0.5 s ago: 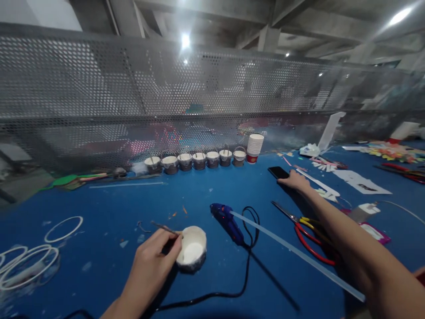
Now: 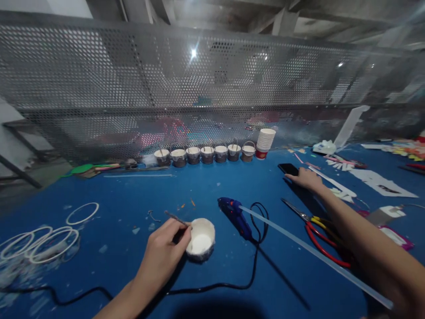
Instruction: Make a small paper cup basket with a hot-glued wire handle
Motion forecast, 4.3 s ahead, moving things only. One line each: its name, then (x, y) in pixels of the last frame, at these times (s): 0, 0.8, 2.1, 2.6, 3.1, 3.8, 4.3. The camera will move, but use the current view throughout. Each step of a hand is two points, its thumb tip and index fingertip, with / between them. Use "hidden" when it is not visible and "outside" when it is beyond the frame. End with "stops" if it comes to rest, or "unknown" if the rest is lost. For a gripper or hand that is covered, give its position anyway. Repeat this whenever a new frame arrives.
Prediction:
thin dark wire handle: (178, 219) (171, 218) (177, 218) (189, 209) stops

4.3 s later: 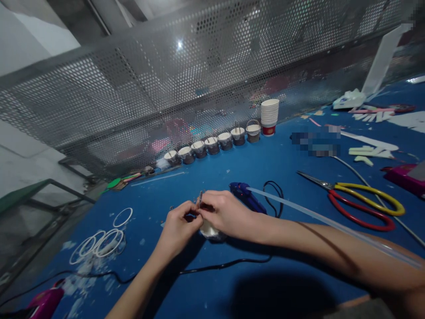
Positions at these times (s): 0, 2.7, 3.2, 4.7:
thin dark wire handle: (200, 199) (191, 203) (192, 204) (188, 202)

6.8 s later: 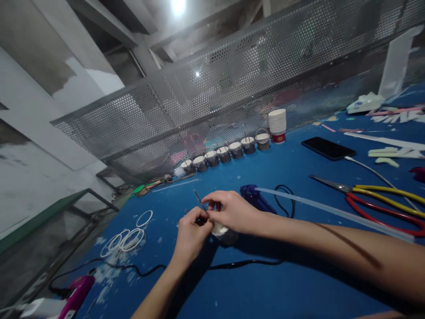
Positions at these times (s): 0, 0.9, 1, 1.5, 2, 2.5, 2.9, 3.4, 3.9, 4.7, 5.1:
right hand: (208, 212)/(200, 206) (209, 212)/(212, 219) (208, 212)/(212, 219) (210, 212)/(212, 218) (210, 213)/(210, 219) (210, 212)/(207, 217) (209, 213)/(206, 217) (208, 213)/(207, 218) (207, 213)/(208, 219) (227, 246)/(220, 206) (230, 240)/(221, 206)

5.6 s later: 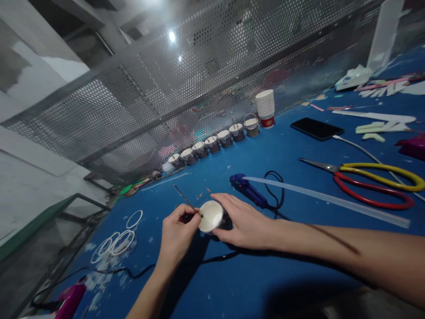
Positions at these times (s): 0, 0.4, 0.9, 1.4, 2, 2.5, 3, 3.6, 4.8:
small cut-down paper cup: (212, 218) (213, 219) (212, 218) (212, 217) (212, 217) (208, 224) (204, 232) stops
thin dark wire handle: (187, 199) (187, 199) (187, 198) (188, 197) (188, 196) (191, 195) (184, 188) hidden (196, 204)
left hand: (199, 215)/(197, 220) (198, 215)/(197, 220) (198, 215)/(197, 221) (198, 215)/(198, 221) (198, 216)/(197, 222) (199, 215)/(198, 221) (197, 214)/(198, 218) (196, 223)/(198, 212) (197, 221)/(208, 215)
right hand: (217, 233)/(208, 199) (216, 234)/(208, 204) (217, 234)/(207, 206) (218, 233)/(207, 206) (217, 232)/(206, 203) (214, 218)/(203, 212) (183, 214)/(185, 212) (186, 211)/(196, 212) (198, 194)/(206, 198)

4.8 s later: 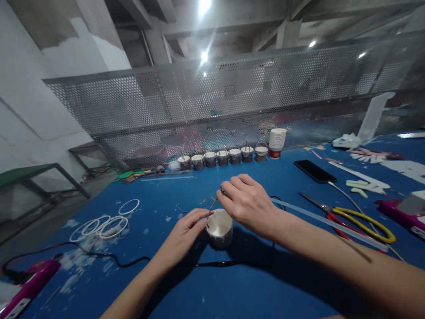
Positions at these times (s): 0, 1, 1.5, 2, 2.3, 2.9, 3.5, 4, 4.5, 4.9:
thin dark wire handle: (212, 205) (219, 209) (216, 205) (213, 217) (215, 224) (215, 227) (219, 225) (218, 224) (220, 219) (222, 217)
left hand: (208, 221)/(217, 218) (208, 220)/(213, 227) (208, 234)/(213, 220) (221, 240)/(211, 215) (227, 245)/(218, 217) (229, 250)/(219, 218) (216, 216)/(217, 217) (218, 213)/(218, 220) (210, 216)/(212, 218) (209, 218)/(213, 221)
right hand: (221, 195)/(224, 201) (237, 207)/(233, 212) (230, 209)/(226, 212) (228, 210)/(223, 213) (223, 212)/(217, 215) (219, 214)/(213, 217) (220, 210)/(216, 213) (223, 208)/(217, 205) (221, 246)/(216, 208) (225, 237)/(216, 206)

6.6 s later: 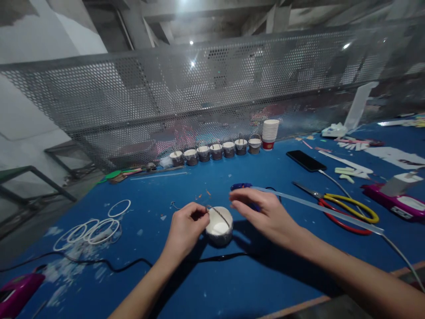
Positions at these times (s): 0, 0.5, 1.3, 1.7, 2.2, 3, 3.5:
thin dark wire handle: (218, 214) (218, 212) (212, 219) (213, 219) (213, 217) (211, 217) (209, 216)
blue hot glue gun: (242, 188) (246, 192) (246, 207) (237, 209) (234, 214) (233, 220) (231, 220)
right hand: (235, 206)/(229, 202) (253, 202)/(252, 195) (253, 222)/(252, 224) (238, 225)/(244, 234) (238, 233)/(242, 245) (234, 233)/(241, 238) (232, 232)/(238, 236)

